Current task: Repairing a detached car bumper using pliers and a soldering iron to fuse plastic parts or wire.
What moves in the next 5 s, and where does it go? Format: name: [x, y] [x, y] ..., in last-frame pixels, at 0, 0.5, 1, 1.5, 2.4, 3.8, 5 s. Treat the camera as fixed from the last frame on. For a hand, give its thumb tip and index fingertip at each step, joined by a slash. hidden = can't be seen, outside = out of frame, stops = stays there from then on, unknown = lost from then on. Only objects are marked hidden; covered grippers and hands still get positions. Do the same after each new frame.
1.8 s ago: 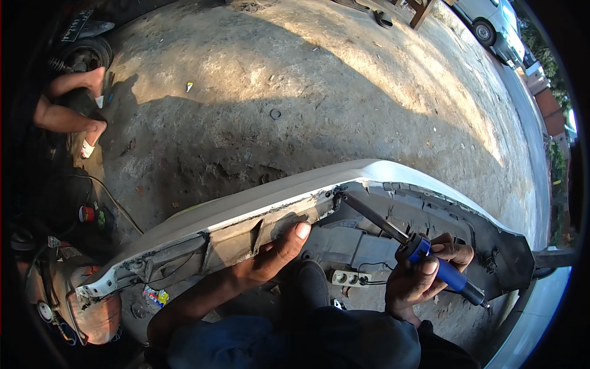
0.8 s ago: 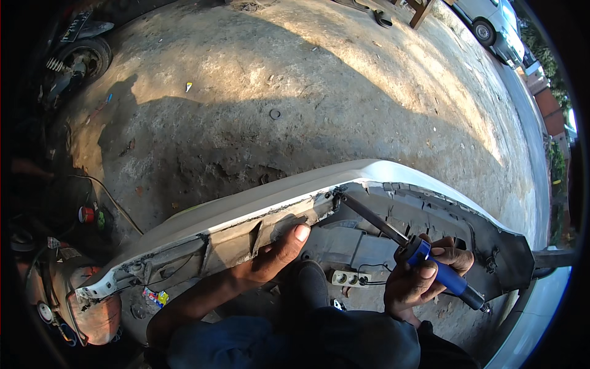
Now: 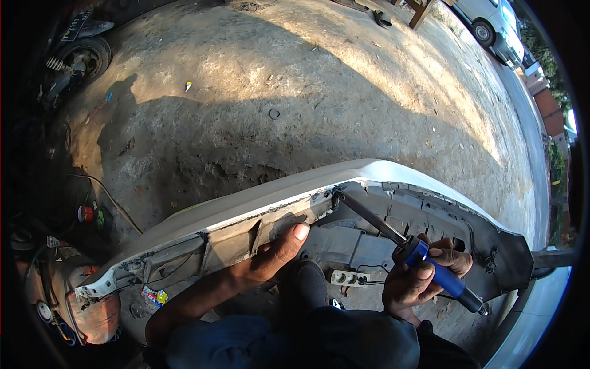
blue-handled soldering iron: [414, 252] [416, 252] [416, 254] [433, 249] [426, 241] [421, 245] [430, 238]
left hand: [300, 237]/[306, 210] [306, 241]/[318, 210] [306, 237]/[314, 207] [308, 236]/[308, 213] [301, 234]/[317, 219] [307, 239]/[315, 211] [312, 243]/[323, 213]
right hand: [417, 268]/[438, 256] [427, 270]/[441, 254] [432, 271]/[444, 254] [455, 261]/[465, 242] [440, 257]/[455, 237] [429, 262]/[457, 241] [446, 254]/[458, 238]

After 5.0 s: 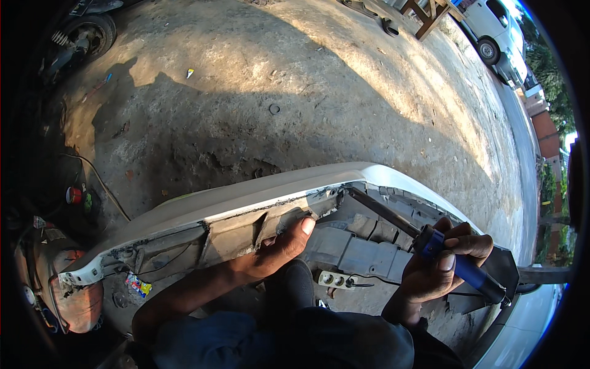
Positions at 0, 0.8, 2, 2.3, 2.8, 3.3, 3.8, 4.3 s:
left hand: [312, 240]/[324, 210] [307, 236]/[322, 224] [301, 230]/[313, 216] [311, 229]/[324, 216] [316, 233]/[330, 220] unknown
right hand: [448, 257]/[457, 243] [451, 248]/[459, 237] [450, 249]/[453, 238] [448, 244]/[452, 235] stops

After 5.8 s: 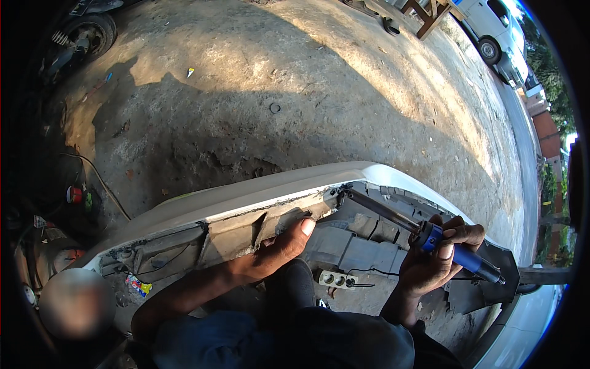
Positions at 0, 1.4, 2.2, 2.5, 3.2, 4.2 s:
blue-handled soldering iron: [429, 236] [437, 206] [436, 209] [439, 210] [440, 205] [405, 201]
left hand: [312, 239]/[324, 224] [293, 217]/[303, 204] [308, 230]/[319, 212] [302, 230]/[311, 215] [308, 232]/[322, 209] [302, 227]/[314, 203]
right hand: [446, 246]/[450, 236] [463, 198]/[460, 196] [462, 203]/[459, 197] [459, 205]/[462, 198] [466, 201]/[458, 194] [430, 197]/[416, 198]

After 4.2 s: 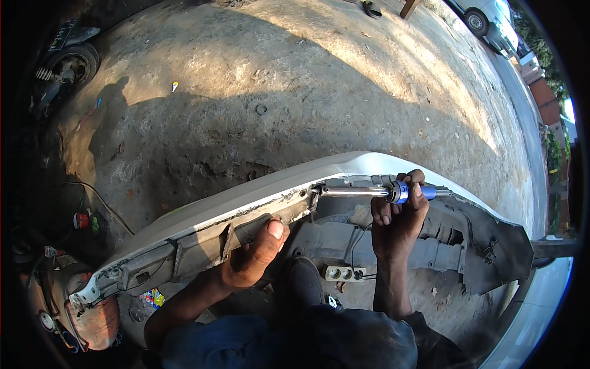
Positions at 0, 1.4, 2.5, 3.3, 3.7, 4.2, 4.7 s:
blue-handled soldering iron: [396, 192] [410, 195] stops
right hand: [422, 185]/[409, 186] [434, 189]/[423, 186] stops

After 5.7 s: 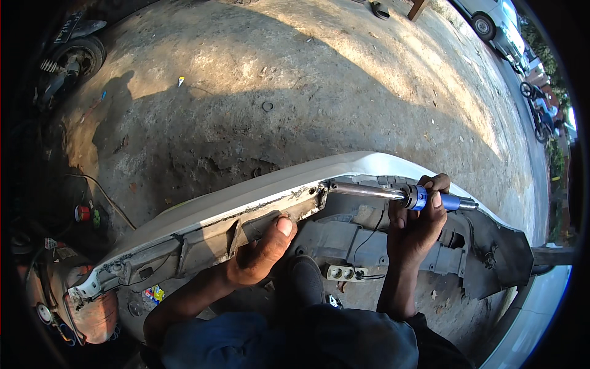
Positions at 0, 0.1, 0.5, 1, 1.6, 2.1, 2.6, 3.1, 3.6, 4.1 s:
blue-handled soldering iron: [417, 197] [416, 195] [417, 197] [417, 196] [431, 228] [404, 304] [375, 317] [379, 316] [387, 314] [387, 314]
left hand: [290, 230]/[306, 205] [292, 229]/[306, 203] [292, 232]/[308, 204] [291, 233]/[309, 202] [274, 248]/[278, 220] [159, 258]/[184, 231] [94, 360]/[92, 337] [168, 290]/[129, 225] [168, 278]/[138, 231] [165, 281]/[136, 231]
right hand: [441, 192]/[429, 189] [440, 190]/[429, 187] [440, 193]/[428, 190] [440, 191]/[429, 188] [455, 226]/[443, 221] [401, 305]/[404, 304] [374, 315]/[380, 314] [297, 228]/[282, 232] [307, 217]/[291, 227] [310, 209]/[293, 226]

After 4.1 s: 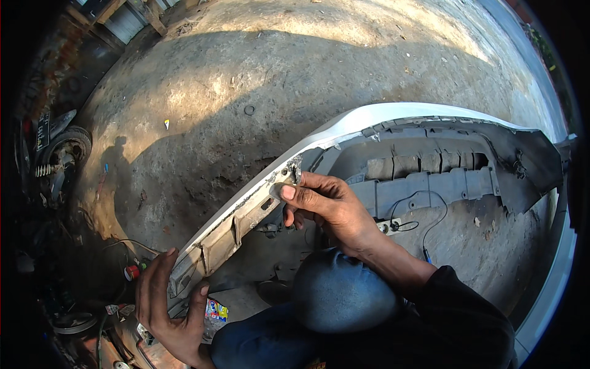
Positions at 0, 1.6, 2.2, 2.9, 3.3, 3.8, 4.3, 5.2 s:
left hand: [203, 285]/[168, 256] [204, 289]/[170, 257] [202, 286]/[168, 256] [204, 287]/[168, 258] [190, 282]/[166, 259] [189, 278]/[151, 250] [184, 300]/[144, 260] [309, 261]/[308, 249]
right hand: [288, 185]/[285, 204] [310, 165]/[295, 169] [279, 201]/[271, 202] [278, 205]/[269, 203] [259, 220]/[250, 215] [224, 251]/[202, 217] [252, 249]/[227, 231] [397, 261]/[395, 255]

